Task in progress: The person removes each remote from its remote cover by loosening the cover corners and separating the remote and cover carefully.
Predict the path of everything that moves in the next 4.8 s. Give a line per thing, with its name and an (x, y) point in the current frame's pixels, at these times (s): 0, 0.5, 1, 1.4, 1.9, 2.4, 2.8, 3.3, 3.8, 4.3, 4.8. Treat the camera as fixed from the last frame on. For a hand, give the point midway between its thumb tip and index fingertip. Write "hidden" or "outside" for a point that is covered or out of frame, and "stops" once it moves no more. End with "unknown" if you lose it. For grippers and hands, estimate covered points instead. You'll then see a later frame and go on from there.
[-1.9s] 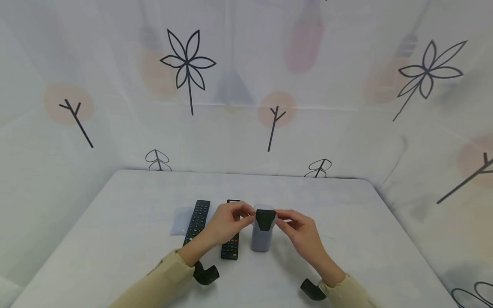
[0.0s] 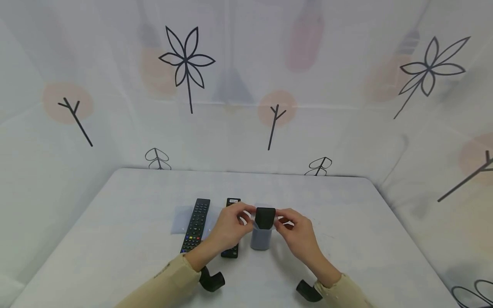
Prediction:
left hand: (261, 218) (261, 221) (260, 223) (259, 227) (259, 231) (260, 236) (260, 237) stops
right hand: (280, 219) (281, 222) (281, 224) (280, 229) (279, 233) (278, 236) (279, 238) (279, 241) (280, 237) (284, 224) (274, 218)

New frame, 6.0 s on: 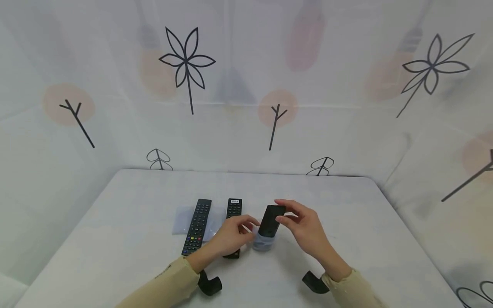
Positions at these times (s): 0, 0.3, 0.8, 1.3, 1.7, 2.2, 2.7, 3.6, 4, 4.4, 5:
black remote control with red button: (269, 226) (271, 223) (271, 223) (272, 219) (274, 215) (277, 216) (278, 217) (281, 220) (284, 219) stops
translucent plastic remote cover: (263, 242) (263, 241) (260, 230) (255, 223) (253, 218) stops
left hand: (264, 231) (263, 224) (266, 224) (259, 217) (257, 214) (258, 213) (257, 211) (254, 212) (252, 212) stops
right hand: (282, 212) (285, 210) (288, 211) (292, 211) (296, 210) (299, 212) (296, 213) (299, 217) (304, 218) (306, 220) (308, 220)

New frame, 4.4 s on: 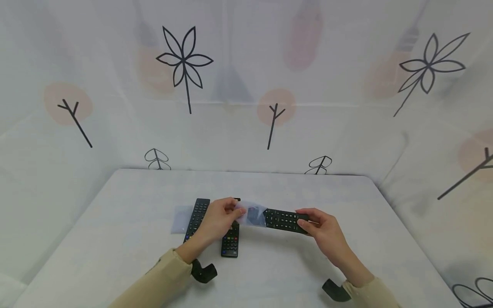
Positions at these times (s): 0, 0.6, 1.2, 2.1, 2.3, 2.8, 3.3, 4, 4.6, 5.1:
translucent plastic remote cover: (251, 214) (249, 214) (247, 214) (246, 215) (247, 215) (246, 214) (246, 211) (245, 209) (245, 207) (245, 205)
left hand: (250, 212) (248, 211) (246, 212) (246, 213) (246, 213) (245, 212) (245, 209) (242, 207) (242, 204) (238, 202)
right hand: (304, 218) (306, 218) (307, 220) (308, 221) (308, 221) (309, 222) (311, 222) (312, 221) stops

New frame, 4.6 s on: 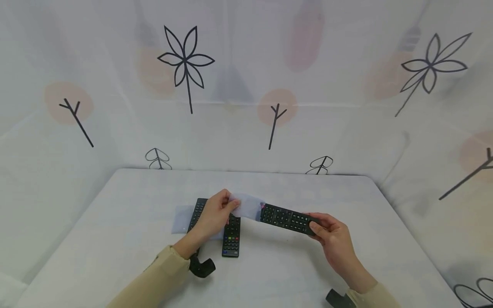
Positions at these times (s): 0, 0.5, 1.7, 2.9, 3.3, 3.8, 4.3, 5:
black remote control with red button: (290, 220) (291, 221) (298, 222) (297, 229) (295, 233) (296, 241) (294, 239) (288, 234)
translucent plastic remote cover: (246, 207) (246, 205) (247, 209) (244, 225) (251, 230) (252, 227) stops
left hand: (243, 204) (239, 202) (244, 203) (252, 207) (259, 210) stops
right hand: (315, 221) (317, 222) (325, 220) (325, 217) (322, 219) (320, 219) (313, 215) (304, 215)

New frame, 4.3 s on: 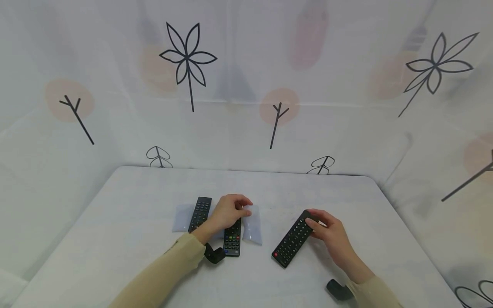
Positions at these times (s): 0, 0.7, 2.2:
black remote control with red button: (295, 239) (289, 234) (273, 227)
right hand: (314, 215) (305, 216) (283, 210)

